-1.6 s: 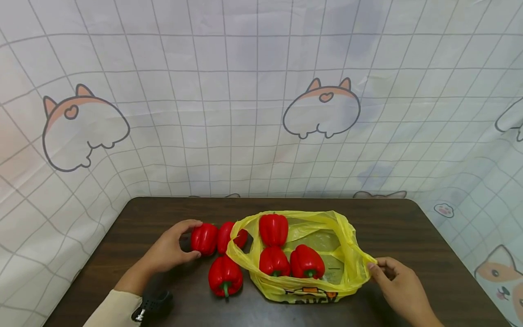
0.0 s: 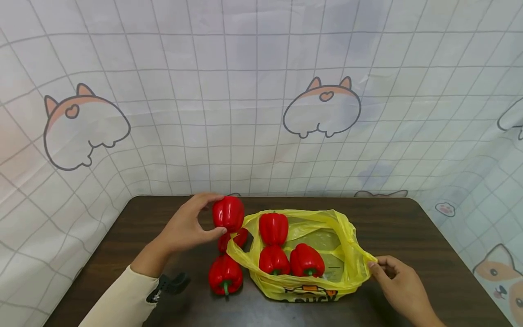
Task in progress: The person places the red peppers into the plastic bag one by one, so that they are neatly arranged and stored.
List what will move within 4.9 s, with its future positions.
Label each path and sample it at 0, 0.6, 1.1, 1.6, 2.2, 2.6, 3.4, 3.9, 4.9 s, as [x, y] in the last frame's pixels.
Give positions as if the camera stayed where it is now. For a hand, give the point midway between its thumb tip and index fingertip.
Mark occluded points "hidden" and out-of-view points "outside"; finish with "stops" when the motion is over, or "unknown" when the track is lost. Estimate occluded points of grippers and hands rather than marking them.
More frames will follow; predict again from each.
red bell pepper: [229, 213] [255, 217] [272, 219] [285, 222] [293, 224] [297, 225] [301, 229] [299, 231] [295, 233]
left hand: [225, 213] [251, 215] [269, 217] [281, 220] [291, 220] [295, 221] [300, 225] [299, 228] [289, 229]

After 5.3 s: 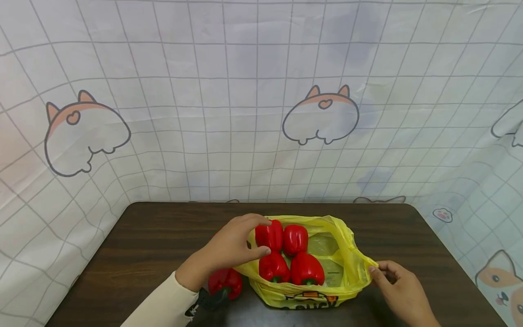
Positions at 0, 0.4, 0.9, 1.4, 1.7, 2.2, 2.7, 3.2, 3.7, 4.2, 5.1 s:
red bell pepper: [226, 282] [226, 282] [226, 282] [226, 282] [226, 282] [227, 284] [225, 283] [224, 267] [241, 258] [262, 250] [295, 250]
left hand: [270, 234] [245, 239] [221, 254] [219, 267] [220, 272] [221, 273] [217, 274] [212, 259] [227, 249] [249, 244] [283, 243]

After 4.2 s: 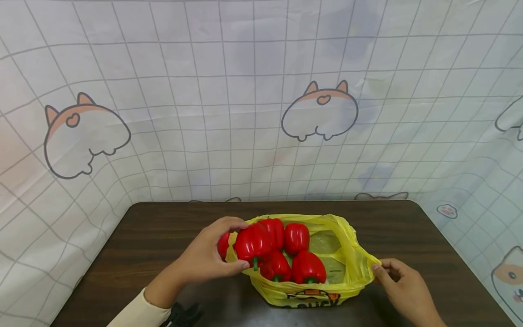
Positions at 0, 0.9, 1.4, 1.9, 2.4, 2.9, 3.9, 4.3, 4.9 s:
red bell pepper: [253, 245] [289, 244] [305, 248] [319, 252] [327, 252] [336, 256] [342, 270] stops
left hand: [249, 242] [283, 242] [298, 243] [312, 246] [320, 247] [330, 251] [336, 266] [336, 264] [307, 245]

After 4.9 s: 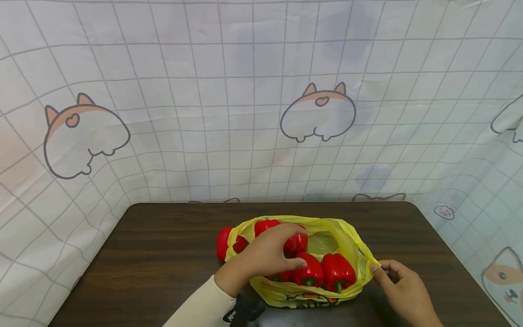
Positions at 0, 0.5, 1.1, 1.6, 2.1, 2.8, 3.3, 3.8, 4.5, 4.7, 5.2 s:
red bell pepper: [230, 243] [230, 243] [230, 243] [230, 243] [230, 243] [226, 241] [214, 232] [207, 221] [226, 215] [235, 216] [258, 217]
left hand: [305, 245] [277, 238] [239, 229] [223, 230] [228, 237] [225, 240] [213, 231] [206, 221] [223, 218] [232, 218] [253, 221]

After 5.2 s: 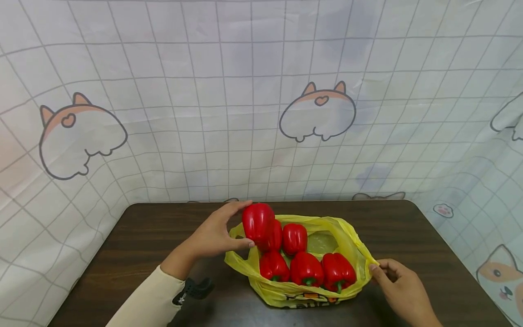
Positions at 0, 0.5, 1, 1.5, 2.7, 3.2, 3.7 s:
red bell pepper: [258, 223] [275, 227] [292, 231] [307, 234] [320, 233] [322, 232] [320, 236]
left hand: [253, 221] [269, 224] [286, 227] [301, 230] [316, 230] stops

